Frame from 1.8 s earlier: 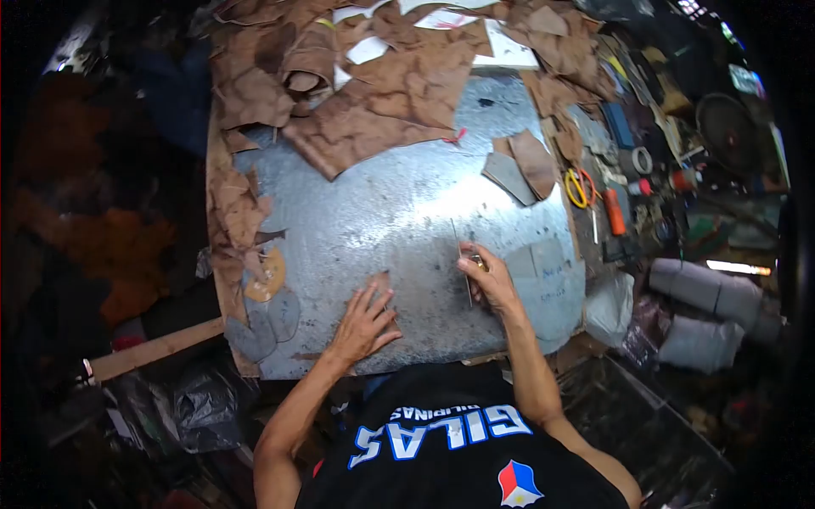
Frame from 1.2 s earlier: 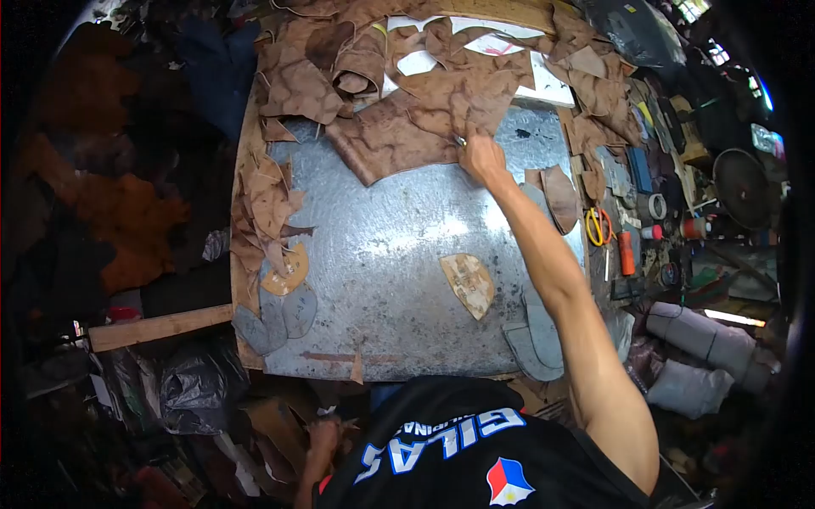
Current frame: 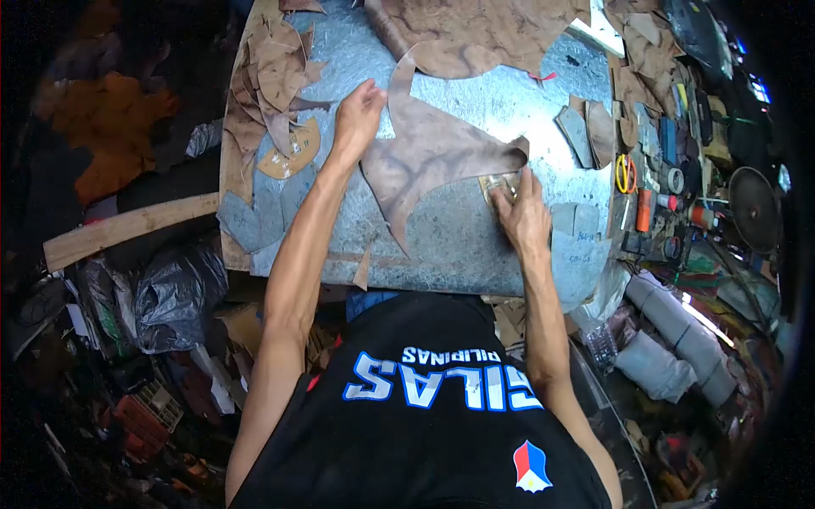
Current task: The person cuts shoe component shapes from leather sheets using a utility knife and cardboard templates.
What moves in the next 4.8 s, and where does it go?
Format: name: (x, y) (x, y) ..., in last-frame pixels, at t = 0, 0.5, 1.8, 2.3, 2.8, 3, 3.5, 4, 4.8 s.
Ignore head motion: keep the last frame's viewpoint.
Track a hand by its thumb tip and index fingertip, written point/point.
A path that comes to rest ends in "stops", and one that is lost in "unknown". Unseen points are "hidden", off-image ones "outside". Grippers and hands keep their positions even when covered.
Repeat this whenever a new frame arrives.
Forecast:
utility knife with brass collar: (506, 193) (474, 248) (452, 205) (455, 244) stops
worn tan half-oval cardboard template: (497, 190) (465, 225) (415, 216) stops
irregular brown leather sheet: (427, 150) (440, 163) (478, 200) stops
left hand: (382, 94)/(371, 82) (431, 91)/(431, 87) (386, 220)/(385, 195) (398, 228)/(403, 194) (397, 229)/(403, 194) stops
right hand: (499, 191)/(530, 167) (468, 250)/(491, 214) (440, 209)/(445, 193) (447, 242)/(451, 220) stops

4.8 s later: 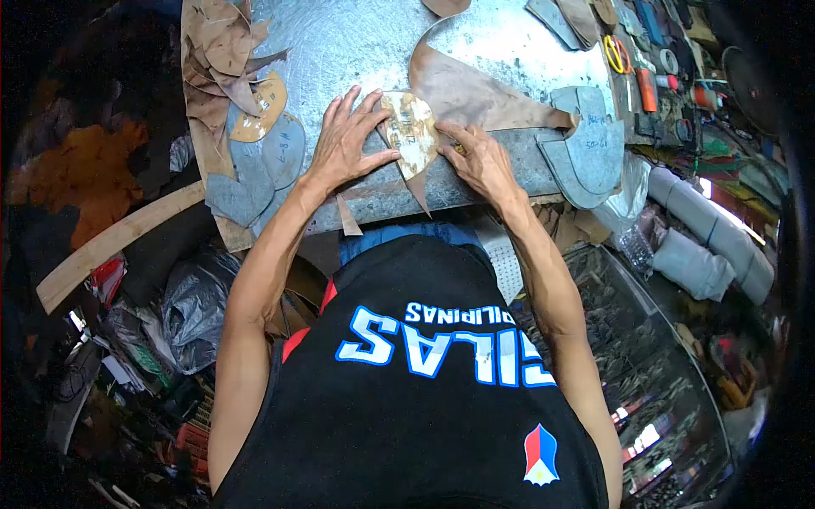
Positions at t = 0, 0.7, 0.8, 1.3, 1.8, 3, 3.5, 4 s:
utility knife with brass collar: (456, 149) (443, 116) (434, 107) (409, 103) (426, 104) (444, 159) (437, 176) (431, 192)
left hand: (396, 156)/(388, 113) (398, 154)/(398, 129) (399, 156)/(398, 130) (405, 164)/(404, 126) (405, 163)/(413, 123) (406, 163)/(415, 124) (408, 161)/(416, 123) (408, 163)/(413, 131)
right hand: (444, 150)/(442, 127) (438, 116)/(441, 97) (430, 107)/(423, 85) (411, 98)/(399, 85) (429, 100)/(416, 88) (443, 161)/(447, 145) (433, 180)/(443, 166) (429, 194)/(439, 180)

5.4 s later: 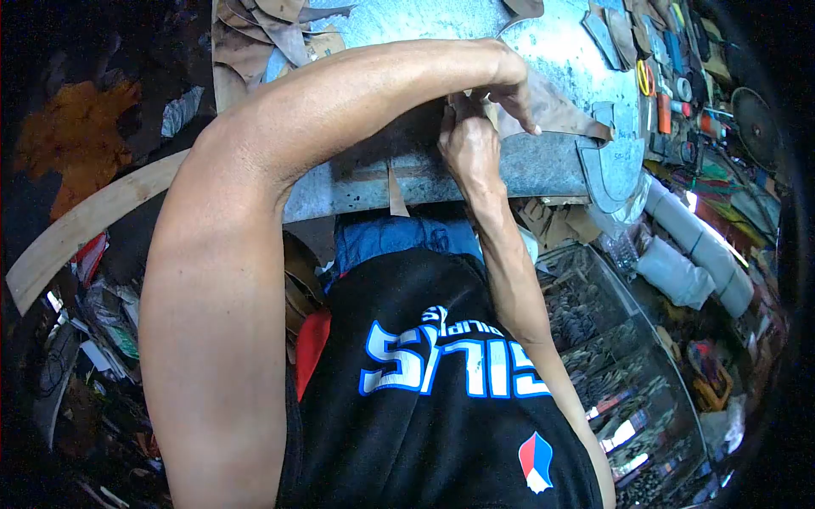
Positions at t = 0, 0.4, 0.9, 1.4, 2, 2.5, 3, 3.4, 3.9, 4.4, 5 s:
utility knife with brass collar: (450, 112) (455, 138) (464, 160) (470, 183) (493, 192) (486, 170) (484, 167) (490, 165) (502, 152) (505, 140) (499, 121)
worn tan half-oval cardboard template: (489, 115) (475, 124) (482, 134) (483, 137) (477, 117) (471, 115) stops
left hand: (538, 139)/(489, 107) (504, 132)/(475, 111) (469, 111)/(479, 95) (463, 138)/(477, 92) (460, 140)/(456, 107) (454, 150)/(460, 107) (453, 146)/(459, 106) (452, 147)/(459, 106) (446, 144)/(457, 106) (458, 144)/(458, 109) (457, 146)/(461, 109)
right hand: (450, 112)/(451, 93) (463, 149)/(461, 130) (474, 171)/(471, 150) (476, 188)/(473, 164) (499, 195)/(488, 173) (504, 168)/(479, 163) (506, 166)/(475, 161) (513, 166)/(480, 158) (517, 151)/(494, 148) (522, 138)/(500, 139) (523, 121)/(498, 121)

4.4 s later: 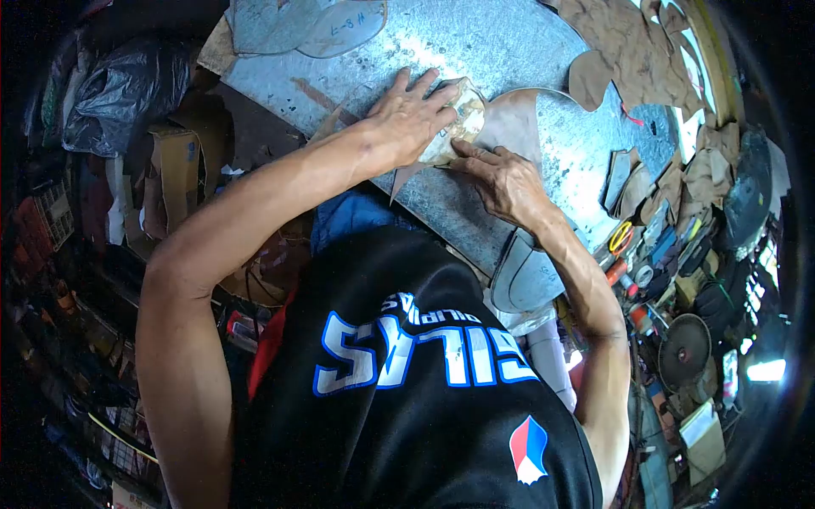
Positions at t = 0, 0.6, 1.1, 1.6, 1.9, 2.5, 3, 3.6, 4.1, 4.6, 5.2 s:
utility knife with brass collar: (461, 169) (471, 149) (489, 190) (480, 170) (475, 175) (465, 208) (488, 206) (596, 267) (625, 272) (627, 232) (634, 214)
worn tan half-oval cardboard template: (461, 121) (453, 121) (445, 135) (430, 132) (409, 110) (394, 105) (419, 139) (423, 114) (417, 103) stops
irregular brown leather sheet: (512, 125) (512, 125) (512, 125) (530, 164) (522, 164) (515, 162) stops
half-oval brown leather cutout: hidden hidden hidden hidden (449, 123) (436, 129) (469, 143) (603, 203) (640, 223) (634, 196) (635, 194)
left hand: (418, 139)/(447, 112) (416, 140)/(448, 114) (430, 139)/(464, 119) (449, 108)/(467, 85) (411, 70)/(418, 71) (401, 60)/(413, 64) (428, 87)/(441, 92) (463, 97)/(472, 62) (552, 168)/(527, 176) (370, 170)/(355, 185) (310, 179)/(286, 172)
right hand: (477, 180)/(458, 164) (491, 167)/(469, 148) (489, 195)/(496, 184) (467, 171)/(486, 165) (459, 167)/(467, 162) (451, 195)/(447, 197) (477, 182)/(471, 175) (603, 247)/(602, 243) (631, 257)/(628, 252) (629, 220)/(628, 217) (632, 204)/(636, 214)

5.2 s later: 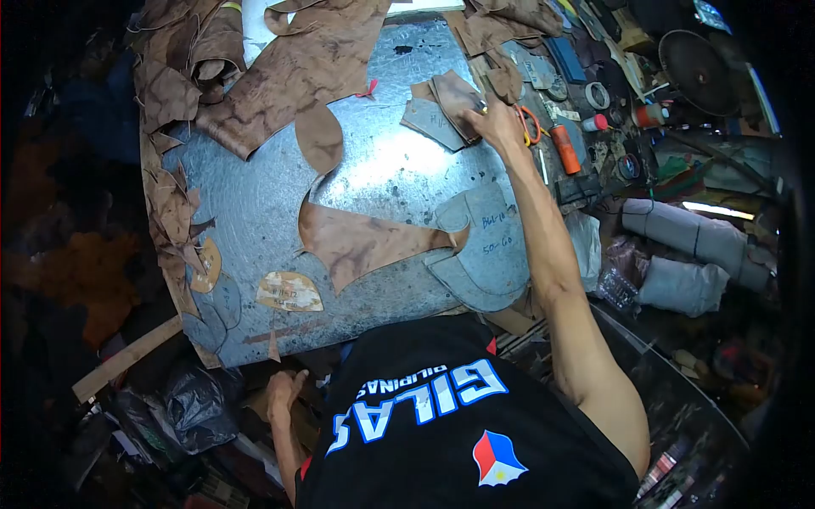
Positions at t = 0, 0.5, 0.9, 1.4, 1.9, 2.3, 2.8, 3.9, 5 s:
utility knife with brass collar: (483, 109) (489, 92) (490, 86) (348, 256) (315, 313) (318, 316) (337, 312) (490, 150) (553, 183)
worn tan half-oval cardboard template: (289, 291) (289, 291) (293, 285) (315, 278) (291, 307) (303, 306) (312, 302) (415, 127) (545, 124)
stack of brown leather cutouts: (453, 108) (461, 106) (459, 108) (295, 270) (282, 306) (296, 308) (308, 303) (406, 130) (524, 113)
grey V-notched cardboard template: (430, 123) (430, 123) (430, 123) (430, 123) (430, 123) (430, 123) (430, 123) hidden (464, 122)
left hand: (305, 371)/(295, 377) (276, 332)/(257, 321) (283, 300)/(256, 273) (278, 284)/(276, 277) (274, 306)/(258, 285) (285, 304)/(287, 296) (294, 299)/(290, 299) (309, 280)/(289, 263) (470, 150)/(443, 99)
right hand: (465, 111)/(488, 103) (473, 103)/(481, 85) (472, 104)/(485, 99) (331, 260)/(328, 241) (310, 312)/(293, 295) (318, 318)/(305, 299) (325, 312)/(332, 286) (453, 151)/(457, 124) (559, 147)/(555, 144)

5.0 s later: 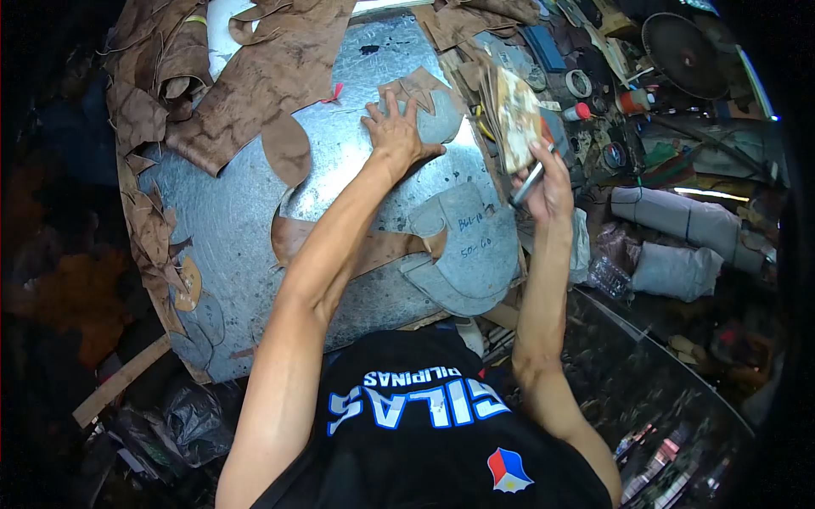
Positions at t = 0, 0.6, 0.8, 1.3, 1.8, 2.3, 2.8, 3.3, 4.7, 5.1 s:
utility knife with brass collar: (530, 181) (521, 146) (485, 88) (458, 92) (386, 283) (427, 306) (333, 270) (350, 299) (352, 332) (355, 334)
worn tan half-oval cardboard template: (518, 118) (500, 77) (449, 28) (408, 62) (395, 74) stops
irregular brown leather sheet: (363, 248) (363, 248) (363, 248) (363, 248) (363, 248) (314, 268) (296, 274) (286, 295) stops
stack of brown leather cutouts: (494, 108) (472, 75) (422, 28) (399, 68) (387, 81) stops
grey V-notched cardboard template: (434, 121) (328, 49) (235, 159) (232, 288) (337, 324) (356, 293) (294, 298) (298, 300) (300, 327) (290, 328)
left hand: (442, 150)/(411, 98) (336, 84)/(312, 70) (231, 195)/(235, 153) (249, 320)/(218, 275) (345, 351)/(326, 290) (257, 233)/(264, 232) (253, 269)/(244, 265) (287, 317)/(264, 284) (301, 348)/(277, 308) (285, 346)/(265, 313)
right hand: (535, 143)/(530, 139) (525, 104)/(514, 96) (478, 49)/(477, 47) (433, 73)/(438, 64) (369, 299)/(368, 288) (405, 306)/(399, 290) (330, 283)/(325, 270) (347, 300)/(341, 273) (345, 335)/(341, 303) (330, 320)/(332, 299)

